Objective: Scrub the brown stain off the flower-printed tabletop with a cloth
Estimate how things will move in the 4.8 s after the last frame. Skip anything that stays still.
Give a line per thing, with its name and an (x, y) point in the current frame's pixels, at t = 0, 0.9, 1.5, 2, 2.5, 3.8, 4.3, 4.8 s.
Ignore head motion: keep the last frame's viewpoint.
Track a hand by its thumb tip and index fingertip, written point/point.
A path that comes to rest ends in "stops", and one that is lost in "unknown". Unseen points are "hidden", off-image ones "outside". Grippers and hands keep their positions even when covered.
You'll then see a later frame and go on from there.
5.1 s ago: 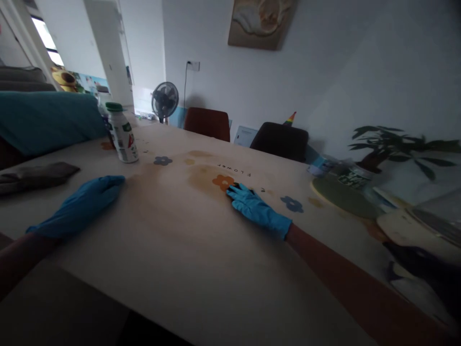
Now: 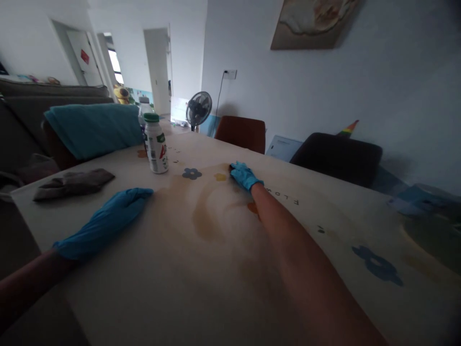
small black scrubbing cloth: (233, 169) (193, 172) (174, 191) (221, 250) (287, 270) (225, 174) (257, 197) (306, 232)
right hand: (227, 173)/(229, 167) (196, 174)/(186, 165) (178, 194)/(167, 194) (229, 250)/(218, 258) (302, 282)/(284, 273) (217, 178)/(220, 173) unknown

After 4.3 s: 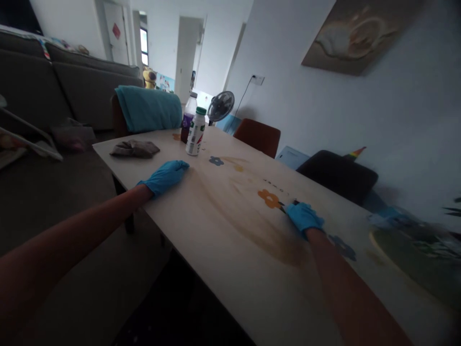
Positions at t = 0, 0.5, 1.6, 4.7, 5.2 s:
small black scrubbing cloth: (265, 190) (299, 221) (278, 218) (310, 278) (324, 228)
left hand: (181, 170)/(187, 166) (181, 170)/(188, 167) (180, 170)/(187, 167) (313, 292)/(319, 271) (329, 232)/(323, 228)

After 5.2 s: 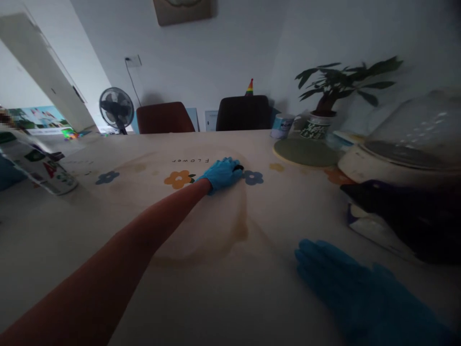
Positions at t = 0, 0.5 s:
small black scrubbing cloth: (237, 169) (247, 164)
left hand: (239, 170)/(238, 169) (249, 165)/(248, 165)
right hand: (352, 274)/(323, 255) (354, 263)/(324, 248)

